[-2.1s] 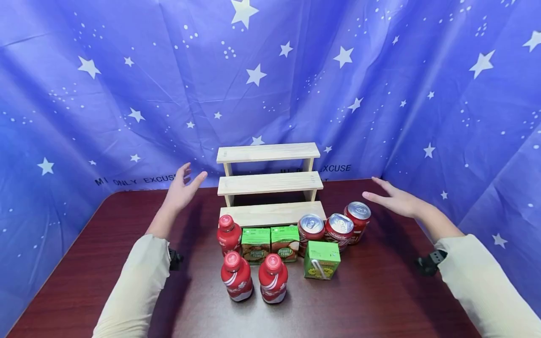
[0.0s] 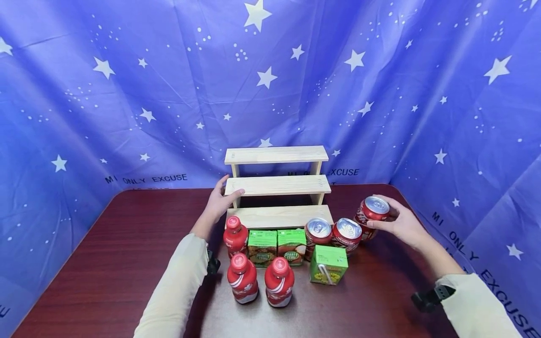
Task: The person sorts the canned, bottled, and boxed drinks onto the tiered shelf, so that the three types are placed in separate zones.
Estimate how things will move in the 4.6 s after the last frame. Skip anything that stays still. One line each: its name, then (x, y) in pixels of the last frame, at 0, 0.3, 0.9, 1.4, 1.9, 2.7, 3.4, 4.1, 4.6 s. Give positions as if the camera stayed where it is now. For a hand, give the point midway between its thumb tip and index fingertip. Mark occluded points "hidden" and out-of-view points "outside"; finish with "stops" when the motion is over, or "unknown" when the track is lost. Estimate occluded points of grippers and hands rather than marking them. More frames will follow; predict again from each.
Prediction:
red drink can: (373, 216) (373, 203) (361, 180) (340, 160) (314, 147) (283, 140) (264, 141) (254, 140) (254, 139)
right hand: (376, 209) (381, 194) (367, 168) (345, 147) (317, 134) (284, 127) (265, 127) (254, 127) (256, 126)

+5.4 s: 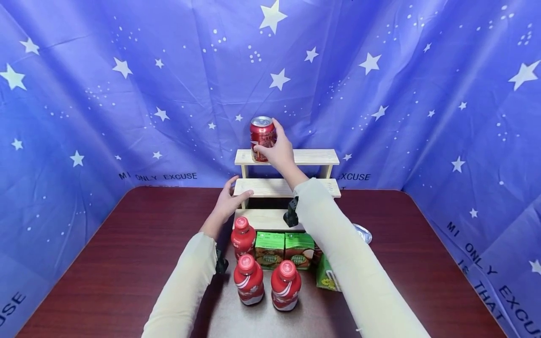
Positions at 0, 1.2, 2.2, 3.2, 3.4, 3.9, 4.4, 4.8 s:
right hand: (268, 131) (293, 134) (328, 167) (345, 211) (350, 219) (360, 234) (362, 243) (361, 245)

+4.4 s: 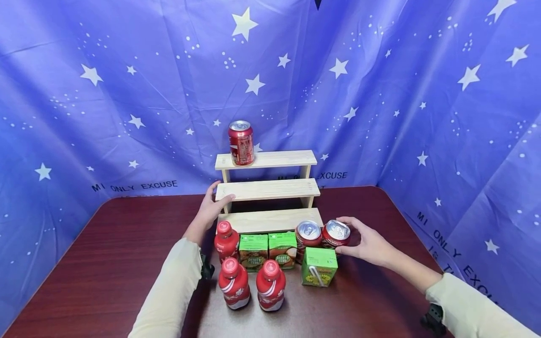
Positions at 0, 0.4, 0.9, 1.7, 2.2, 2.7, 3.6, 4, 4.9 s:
red cola can with white lettering: (336, 236) (336, 236) (336, 236) (338, 234) (342, 229) (343, 221) (329, 194) (318, 182) (303, 170)
right hand: (341, 237) (339, 239) (338, 239) (342, 236) (347, 229) (348, 219) (334, 189) (324, 177) (307, 164)

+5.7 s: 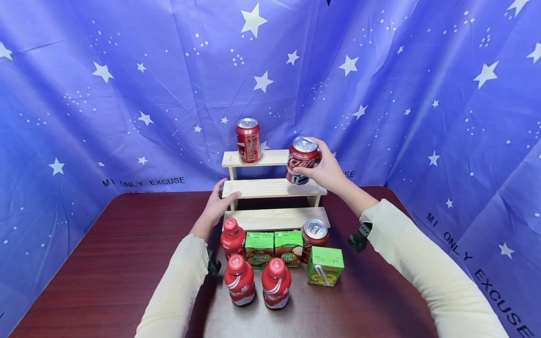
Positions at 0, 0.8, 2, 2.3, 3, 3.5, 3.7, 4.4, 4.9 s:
red cola can with white lettering: (302, 161) (285, 149) (278, 146) (277, 144) (275, 141) stops
right hand: (305, 154) (288, 141) (281, 138) (281, 137) (281, 133) (280, 134) (280, 133) (280, 132) (286, 141)

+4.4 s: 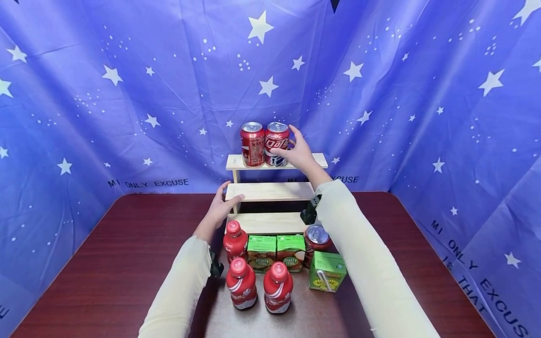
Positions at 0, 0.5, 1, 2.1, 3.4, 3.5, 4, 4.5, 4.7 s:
right hand: (284, 136) (290, 145) (296, 152) (311, 176) (327, 230) (327, 231) (322, 238) stops

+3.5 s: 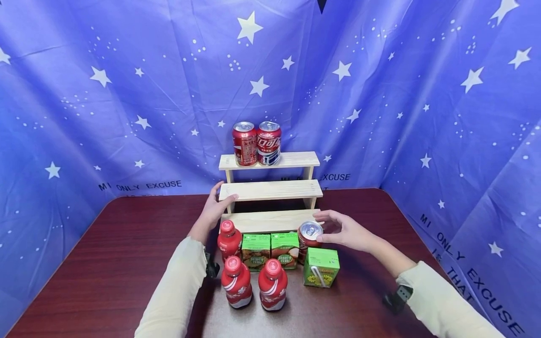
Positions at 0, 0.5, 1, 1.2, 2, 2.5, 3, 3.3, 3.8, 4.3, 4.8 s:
red cola can: (309, 238) (309, 238) (310, 237) (310, 237) (312, 237) (319, 231) (323, 229) (326, 226) (329, 219) (329, 206) (330, 197)
right hand: (319, 228) (315, 234) (313, 233) (313, 234) (316, 232) (326, 225) (330, 221) (334, 216) (337, 208) (336, 194) (337, 185)

